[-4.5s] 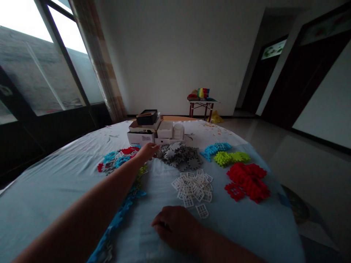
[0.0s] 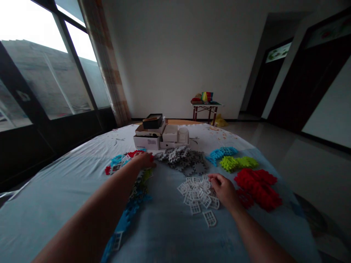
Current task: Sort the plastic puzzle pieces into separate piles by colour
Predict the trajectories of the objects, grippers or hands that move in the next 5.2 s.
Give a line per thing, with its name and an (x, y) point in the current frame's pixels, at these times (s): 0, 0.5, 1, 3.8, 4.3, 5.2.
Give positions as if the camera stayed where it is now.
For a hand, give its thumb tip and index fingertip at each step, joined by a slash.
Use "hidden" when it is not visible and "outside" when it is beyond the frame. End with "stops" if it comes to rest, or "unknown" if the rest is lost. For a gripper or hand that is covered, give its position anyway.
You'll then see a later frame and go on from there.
red toothed puzzle piece: (145, 163) (143, 166) (147, 180) (147, 180) (147, 180) (150, 185)
small grey puzzle piece: hidden hidden hidden (133, 158) (172, 144) hidden
left hand: (156, 166)/(153, 155) (146, 171)/(147, 163) (147, 154)/(146, 151) (135, 158)/(131, 163) (173, 142)/(171, 142) (151, 189)/(148, 183)

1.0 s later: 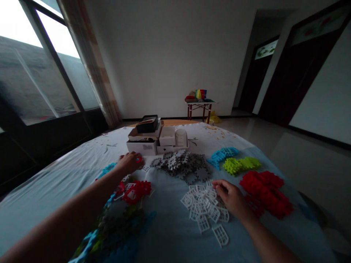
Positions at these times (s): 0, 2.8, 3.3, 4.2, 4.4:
red toothed puzzle piece: (143, 188) (143, 188) (143, 188) (151, 204) (151, 203)
small grey puzzle piece: hidden (128, 169) (172, 150) hidden hidden
left hand: (144, 162)/(142, 158) (131, 169)/(126, 174) (173, 148)/(170, 147) (151, 205)/(148, 197) (150, 205)/(147, 200)

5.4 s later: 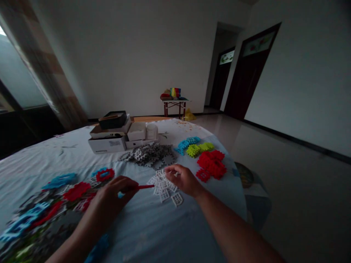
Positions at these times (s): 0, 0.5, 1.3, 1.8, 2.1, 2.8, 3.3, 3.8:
red toothed puzzle piece: (143, 187) (158, 189) (203, 172) hidden hidden hidden hidden hidden
white lattice piece: hidden (112, 186) (112, 186) (112, 186) (112, 186) (139, 175) hidden hidden
left hand: (138, 190)/(136, 189) (148, 195)/(149, 193) unknown
right hand: (167, 176)/(164, 171) (155, 204)/(151, 185) (200, 173)/(202, 166) (145, 198)/(142, 192) (119, 194)/(115, 189) (135, 181)/(132, 177) (130, 191)/(125, 188) (119, 219)/(111, 207)

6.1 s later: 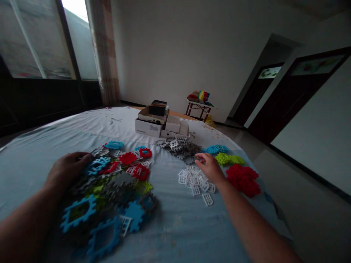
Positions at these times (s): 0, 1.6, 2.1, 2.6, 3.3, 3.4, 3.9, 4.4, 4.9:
grey square frame piece: (150, 205) (150, 205) (150, 205) (150, 205) (157, 199) (158, 198) (163, 194) (168, 196) (177, 163)
solid blue square piece: (133, 216) (133, 216) (133, 216) (133, 216) (145, 205) (149, 204) stops
lime green puzzle piece: (144, 188) (219, 154) (225, 156) hidden hidden hidden hidden hidden hidden
right hand: (196, 161)/(194, 157) (220, 154)/(219, 153) (232, 156)/(227, 154) (197, 162)/(192, 160) (136, 230)/(139, 196) (140, 226)/(143, 193) (151, 212)/(152, 185) (169, 211)/(160, 189) (174, 172)/(171, 157)

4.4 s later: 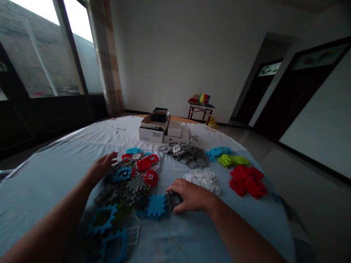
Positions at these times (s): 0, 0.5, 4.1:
grey square frame piece: (174, 200) (181, 167) (177, 163)
solid blue square piece: (157, 206) (157, 206) (218, 147)
right hand: (175, 215)/(165, 193) (179, 176)/(175, 161) (214, 148)/(216, 143)

